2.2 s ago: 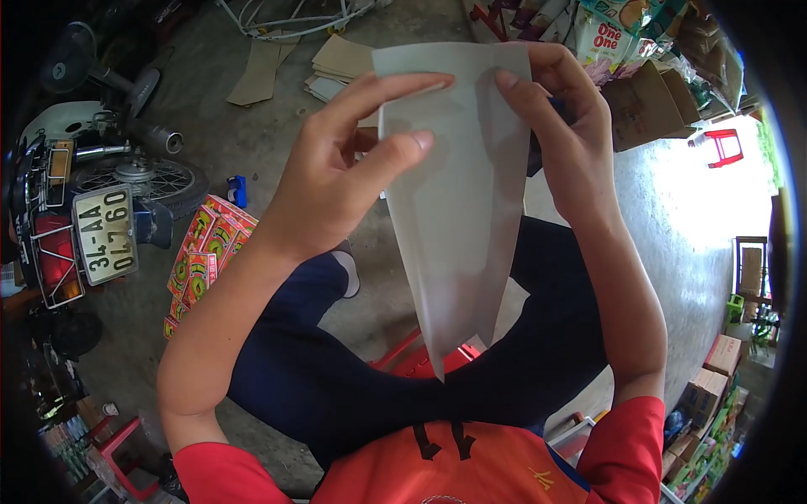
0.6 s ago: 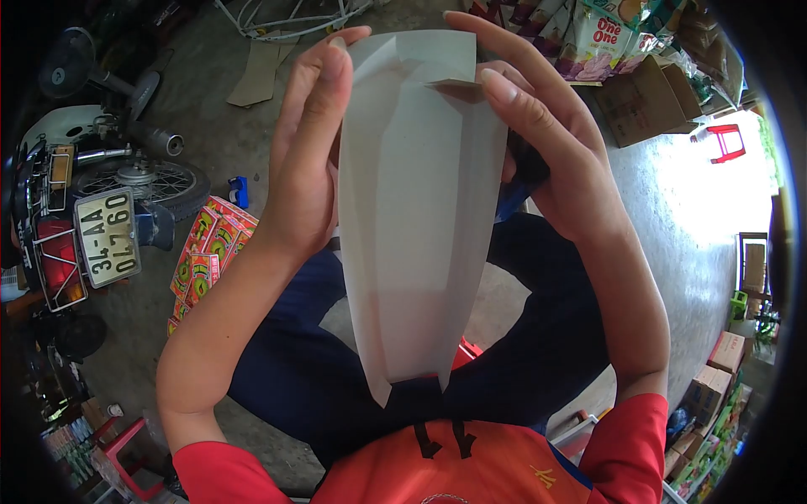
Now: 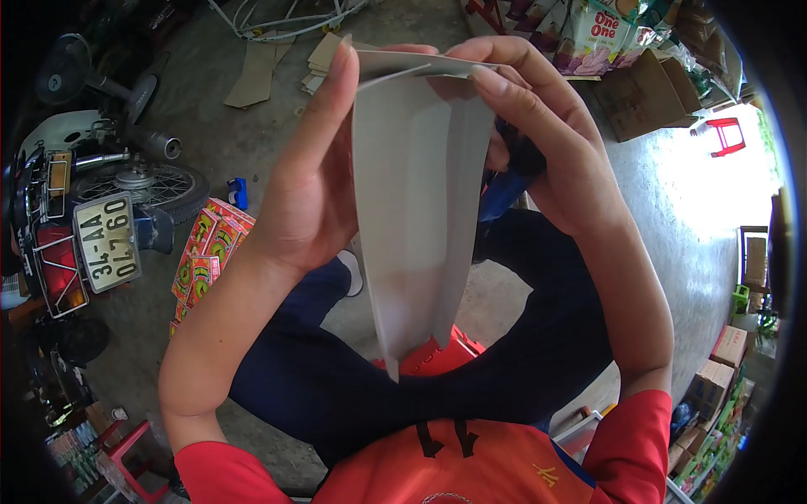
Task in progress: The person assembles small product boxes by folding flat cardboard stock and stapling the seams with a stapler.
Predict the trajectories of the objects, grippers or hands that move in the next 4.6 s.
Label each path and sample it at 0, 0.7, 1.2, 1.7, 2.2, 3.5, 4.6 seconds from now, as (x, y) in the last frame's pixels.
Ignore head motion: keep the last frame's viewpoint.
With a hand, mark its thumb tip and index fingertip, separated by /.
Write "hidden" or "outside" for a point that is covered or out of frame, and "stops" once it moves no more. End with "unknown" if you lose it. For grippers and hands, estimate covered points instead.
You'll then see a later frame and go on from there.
orange printed cardboard box: (416, 195) (411, 202) (440, 161) (458, 179) (447, 168) (442, 127) (445, 171)
blue and black stapler: (514, 157) (514, 157) (514, 157) (514, 157) (619, 191) (524, 135) (510, 176)
left hand: (301, 40)/(431, 58) (322, 59)/(440, 78) (452, 184)/(425, 60) (454, 206)/(448, 100) (446, 207)/(435, 82) (423, 177)/(441, 72) (451, 208)/(468, 124)
right hand: (492, 70)/(450, 55) (465, 119)/(452, 75) (482, 161)/(448, 110) (539, 194)/(509, 119) (572, 199)/(562, 196) (531, 68)/(472, 110) (495, 138)/(472, 123)

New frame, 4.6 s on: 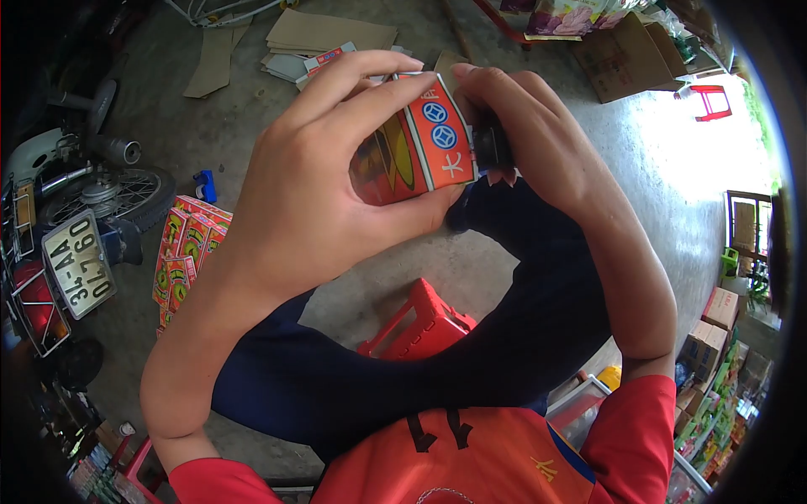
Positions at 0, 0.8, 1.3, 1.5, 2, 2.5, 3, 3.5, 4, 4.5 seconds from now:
orange printed cardboard box: (410, 145) (406, 147) (406, 143) (408, 146) (408, 147) (418, 153) (419, 143) (456, 154) (442, 160) (452, 165)
blue and black stapler: (492, 145) (487, 146) (487, 144) (484, 147) (484, 148) (485, 157) (497, 129) (535, 122) (528, 125) (525, 131)
left hand: (421, 189)/(436, 84) (422, 192)/(433, 84) (438, 196)/(438, 78) (434, 198)/(437, 79) (430, 191)/(440, 85) (428, 198)/(449, 88) (415, 204)/(454, 84) (436, 216)/(492, 113) (432, 228)/(497, 130) (453, 233)/(510, 72)
right hand: (471, 100)/(442, 84) (465, 107)/(437, 91) (467, 108)/(437, 84) (467, 104)/(443, 88) (465, 113)/(436, 88) (469, 122)/(472, 105) (486, 91)/(472, 76) (544, 33)/(503, 94) (529, 48)/(499, 80) (528, 41)/(509, 96)

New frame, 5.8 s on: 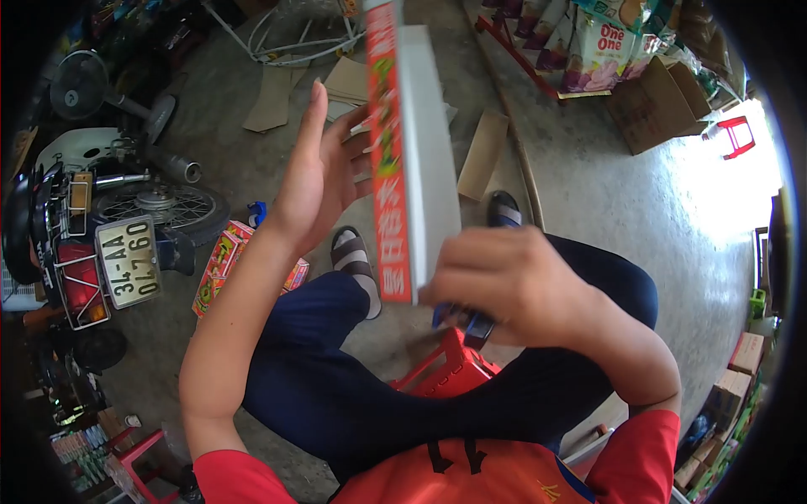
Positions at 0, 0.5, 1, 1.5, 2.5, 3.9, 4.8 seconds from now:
orange printed cardboard box: (410, 157) (345, 188) (449, 202) (462, 204) (460, 211) (454, 182) (428, 254)
blue and black stapler: (464, 323) (442, 331) (553, 178) (567, 195) (540, 189) (555, 180) (550, 194)
left hand: (311, 82)/(387, 112) (269, 86)/(344, 87) (449, 252)/(443, 131) (467, 258)/(435, 87) (461, 258)/(468, 120) (478, 256)/(428, 98) (411, 149)/(477, 177)
right hand: (459, 314)/(439, 294) (449, 335)/(423, 308) (490, 200)/(487, 124) (501, 192)/(501, 123) (494, 204)/(492, 157) (496, 194)/(501, 93) (508, 196)/(499, 152)

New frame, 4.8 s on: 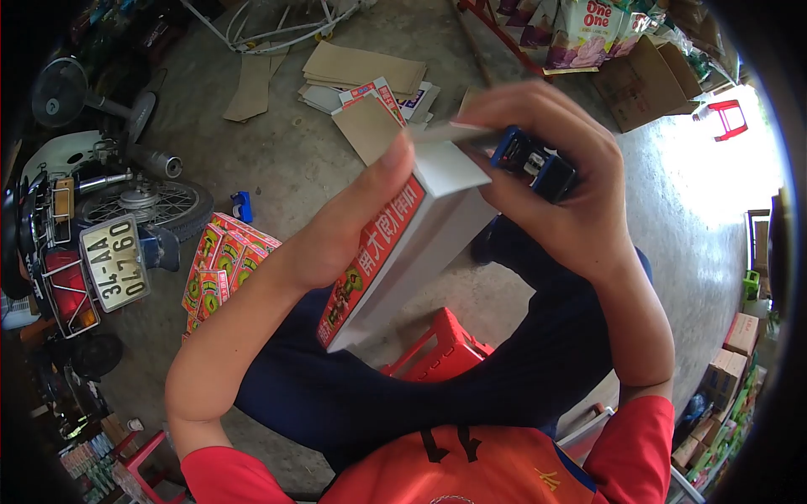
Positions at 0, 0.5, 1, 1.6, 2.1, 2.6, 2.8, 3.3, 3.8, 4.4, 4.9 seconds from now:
orange printed cardboard box: (403, 233) (393, 219) (405, 220) (408, 222) (406, 220) (404, 217) (401, 218) (396, 208) (431, 158) (454, 176) (423, 179)
blue and black stapler: (535, 164) (503, 198) (512, 192) (515, 195) (518, 195) (515, 197) (513, 200) (535, 189) (550, 170) (549, 171) (551, 165)
left hand: (378, 120)/(456, 150) (323, 81)/(445, 102) (315, 90)/(447, 107) (312, 92)/(456, 107) (299, 91)/(451, 102) (292, 92)/(443, 98) (289, 91)/(441, 101) (292, 66)/(446, 80) (422, 199)/(440, 88) (477, 278)/(442, 73) (437, 233)/(471, 99)
right hand: (488, 167)/(476, 119) (467, 188)/(446, 102) (476, 187)/(449, 114) (480, 188)/(451, 113) (477, 185)/(450, 110) (476, 188)/(449, 114) (473, 188)/(448, 117) (480, 171)/(477, 90) (513, 89)/(480, 114) (503, 118)/(476, 129) (489, 120)/(458, 135)

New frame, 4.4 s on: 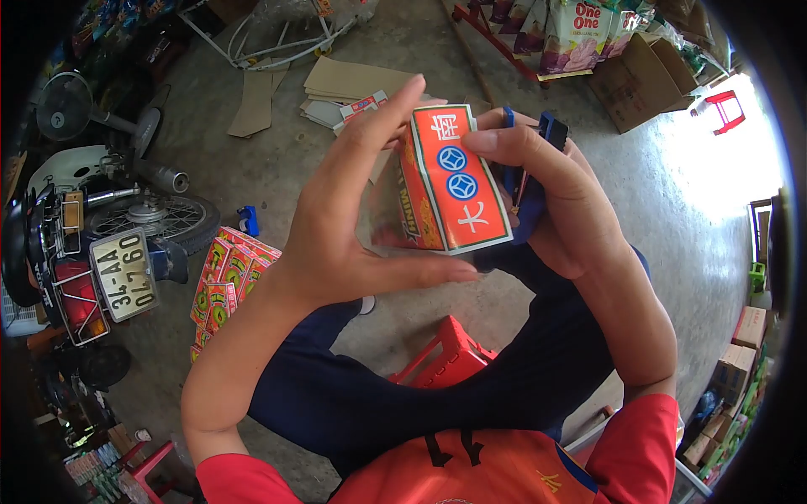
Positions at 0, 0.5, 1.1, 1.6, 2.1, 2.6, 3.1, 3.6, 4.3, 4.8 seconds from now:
orange printed cardboard box: (439, 186) (411, 191) (420, 198) (382, 173) (391, 167) (389, 162) (412, 186) (414, 201) (416, 201) (424, 210)
blue and black stapler: (530, 176) (528, 170) (524, 158) (503, 159) (492, 179) (506, 173) (550, 195) (560, 222) (569, 232) (592, 219)
left hand: (465, 280)/(422, 92) (429, 241)/(449, 114) (446, 257)/(459, 128) (418, 213)/(419, 102) (429, 211)/(386, 73) (431, 204)/(381, 80) (402, 203)/(410, 133) (415, 223)/(427, 158) (416, 228)/(428, 180) (402, 219)/(420, 182)
right hand: (482, 130)/(460, 141) (466, 133)/(443, 148) (458, 132)/(443, 149) (448, 160)/(439, 139) (426, 181)/(428, 145) (437, 180)/(429, 125) (467, 194)/(450, 154) (462, 210)/(468, 173) (462, 225)/(479, 184) (488, 214)/(508, 188)

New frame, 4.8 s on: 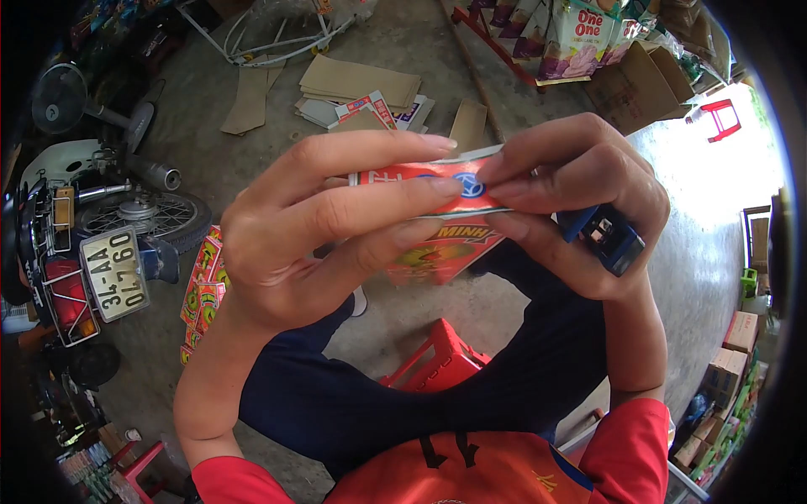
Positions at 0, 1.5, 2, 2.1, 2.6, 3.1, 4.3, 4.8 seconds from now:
orange printed cardboard box: (435, 220) (417, 180) (423, 199) (421, 193) (401, 171) (418, 190) (421, 202) (423, 197)
blue and black stapler: (603, 234) (509, 204) (517, 197) (507, 203) (483, 203) (489, 213) stops
left hand: (412, 230)/(432, 192) (431, 250)/(410, 103) (432, 261)/(435, 126) (431, 255)/(428, 123) (423, 230)/(400, 105) (444, 242)/(426, 128) (446, 255)/(435, 141) (444, 255)/(425, 138)
right hand: (498, 226)/(522, 201) (467, 145)/(450, 181) (481, 136)/(461, 160) (485, 138)/(464, 170) (475, 129)/(455, 190) (470, 145)/(464, 210) (479, 167)/(464, 160) (481, 172)/(465, 155)

